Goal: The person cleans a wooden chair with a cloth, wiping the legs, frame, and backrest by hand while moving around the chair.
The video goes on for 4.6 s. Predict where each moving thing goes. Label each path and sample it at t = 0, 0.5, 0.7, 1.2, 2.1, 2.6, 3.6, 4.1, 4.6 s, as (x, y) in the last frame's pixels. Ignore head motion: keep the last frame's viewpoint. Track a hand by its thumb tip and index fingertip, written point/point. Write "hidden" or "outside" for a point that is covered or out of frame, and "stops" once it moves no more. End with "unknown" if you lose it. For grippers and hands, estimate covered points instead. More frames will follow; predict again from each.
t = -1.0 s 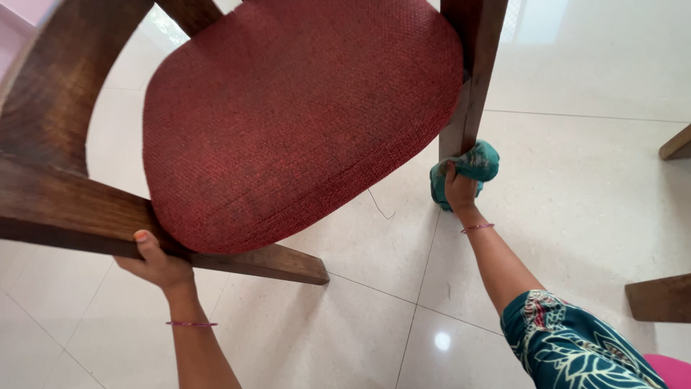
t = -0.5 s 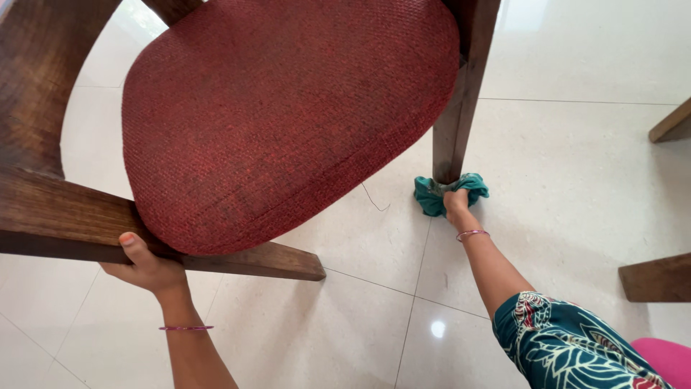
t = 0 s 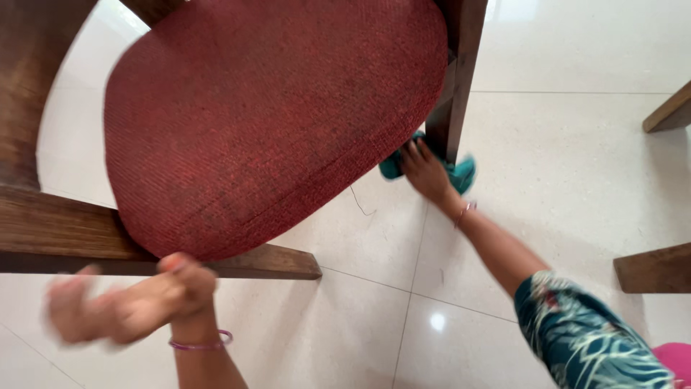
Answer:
teal cleaning cloth: (432, 168) (448, 185) (454, 205) (449, 197) (430, 143) (470, 147) (445, 192) (473, 94) outside
left hand: (172, 239)/(119, 263) (274, 191)/(252, 157) (276, 189)/(252, 156) (271, 194)/(248, 159) (274, 188)/(252, 153) (271, 192)/(247, 158) (270, 191)/(247, 154) (294, 197)/(243, 153) (285, 202)/(242, 158)
right hand: (406, 168)/(404, 159) (433, 193)/(429, 180) (442, 209)/(444, 201) (441, 199)/(431, 186) (432, 129)/(431, 122) (441, 146)/(468, 127) (449, 166)/(446, 171) (475, 75)/(466, 47) outside

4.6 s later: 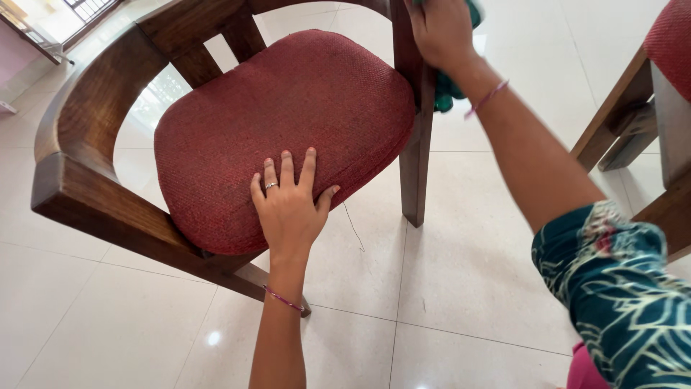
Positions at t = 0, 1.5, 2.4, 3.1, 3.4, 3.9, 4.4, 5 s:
teal cleaning cloth: (453, 59) (420, 71) (426, 192) (383, 187) (282, 253) (239, 282) (276, 295) (289, 283)
left hand: (335, 185)/(310, 151) (330, 184)/(307, 156) (331, 183)/(311, 155) (297, 206)/(276, 171) (138, 234)/(145, 224) (157, 242)/(177, 223) (154, 244)/(167, 226) (166, 251)/(172, 233)
right hand: (411, 9)/(415, 13) (389, 13)/(399, 8) (425, 174)/(427, 164) (347, 206)/(353, 198) (260, 284)/(264, 268) (226, 309)/(221, 287) (267, 314)/(259, 298) (279, 291)/(272, 292)

